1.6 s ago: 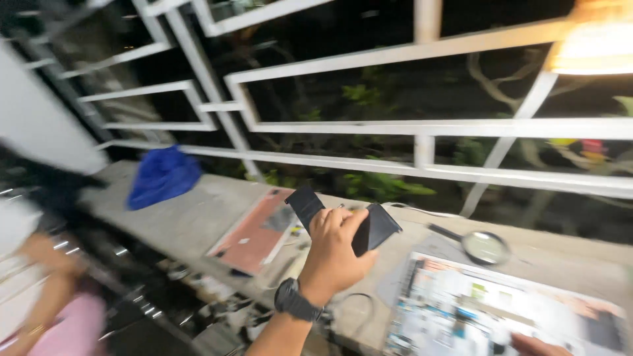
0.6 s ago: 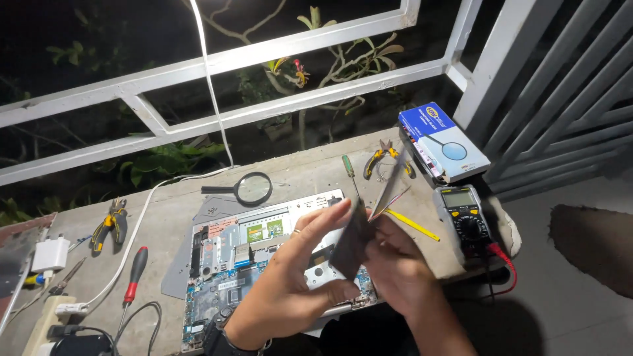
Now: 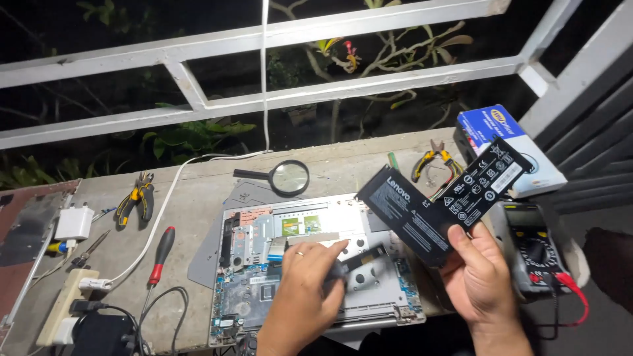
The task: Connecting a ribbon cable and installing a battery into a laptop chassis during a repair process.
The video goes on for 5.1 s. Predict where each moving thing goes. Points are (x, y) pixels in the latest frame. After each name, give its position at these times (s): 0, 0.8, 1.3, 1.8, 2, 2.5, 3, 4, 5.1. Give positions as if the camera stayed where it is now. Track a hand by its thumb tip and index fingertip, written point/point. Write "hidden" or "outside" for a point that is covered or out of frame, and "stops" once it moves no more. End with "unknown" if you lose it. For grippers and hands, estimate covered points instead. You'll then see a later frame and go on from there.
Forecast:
black L-shaped Lenovo battery: (437, 210) (390, 222) (376, 219) (372, 228) (364, 228) (358, 227) (364, 219) (364, 220) (350, 225)
black flat ribbon cable: (358, 260) (283, 291) (282, 291) (284, 287) (291, 287) (301, 289) (293, 284) (292, 291) (298, 291)
silver ribbon cable with blue tip: (299, 239) (299, 239) (299, 239) (299, 239) (299, 239) (286, 251) (283, 250) (287, 272) (288, 269)
left hand: (341, 280)/(344, 244) (282, 278)/(281, 258) (284, 282)/(284, 263) (272, 274)/(273, 258) (276, 274)/(276, 252) (288, 281)/(291, 268) (273, 273)/(273, 267) (274, 284)/(285, 264) (299, 307)/(295, 276)
right hand: (452, 228)/(448, 203) (412, 217)/(404, 192) (389, 198)/(377, 188) (380, 202)/(368, 196) (373, 203)/(368, 200) (364, 200)/(357, 199) (376, 192)/(369, 191) (377, 193)/(370, 192) (363, 198)/(358, 197)

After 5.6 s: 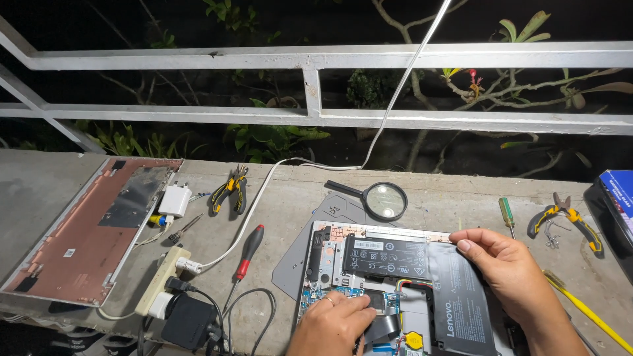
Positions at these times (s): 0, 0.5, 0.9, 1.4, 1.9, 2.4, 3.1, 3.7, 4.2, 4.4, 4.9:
black L-shaped Lenovo battery: (437, 270) (436, 272) (438, 266) (441, 266) (442, 264) (442, 268) (436, 271) (444, 261) (452, 266) stops
silver ribbon cable with blue tip: (375, 300) (374, 302) (374, 291) (377, 281) stops
left hand: (361, 333)/(375, 310) (376, 355)/(375, 326) (363, 301)/(366, 287) (359, 300)/(349, 284) (367, 319)/(357, 289) (368, 316)/(354, 295) (366, 323)/(341, 287) (362, 315)/(345, 288) (359, 308)/(345, 283) (358, 313)/(347, 290) (358, 323)/(349, 296)
right hand: (460, 244)/(449, 242) (457, 244)/(447, 242) (463, 241)/(453, 238) (468, 241)/(459, 234) (469, 240)/(462, 231) (467, 241)/(461, 232) (461, 243)/(453, 235) (473, 238)/(466, 230) (478, 251)/(475, 246) (473, 256)/(472, 248) (549, 303)/(542, 300)

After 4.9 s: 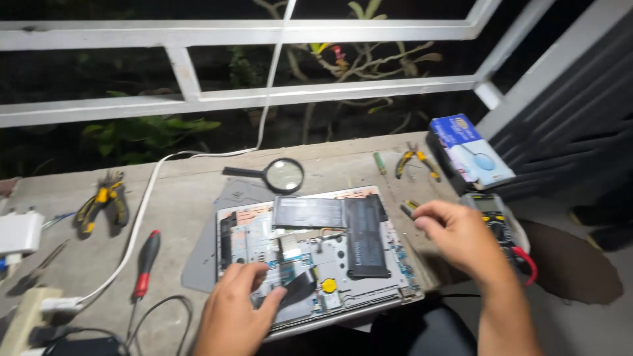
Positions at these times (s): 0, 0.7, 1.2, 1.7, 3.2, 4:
black flat ribbon cable: (298, 288) (300, 286) (312, 280) hidden hidden hidden
thin metal tweezers: hidden (368, 207) (303, 207) (291, 239) (294, 252) (294, 252)
left hand: (282, 291)/(269, 271) (284, 289)/(270, 273) (307, 287)/(296, 245) (334, 302)/(307, 262) (327, 281)/(312, 263) (352, 324)/(319, 261)
right hand: (416, 222)/(412, 221) (372, 209)/(363, 205) (309, 214)/(317, 213) (301, 240)/(295, 238) (298, 251)/(293, 252) (300, 250)/(295, 251)

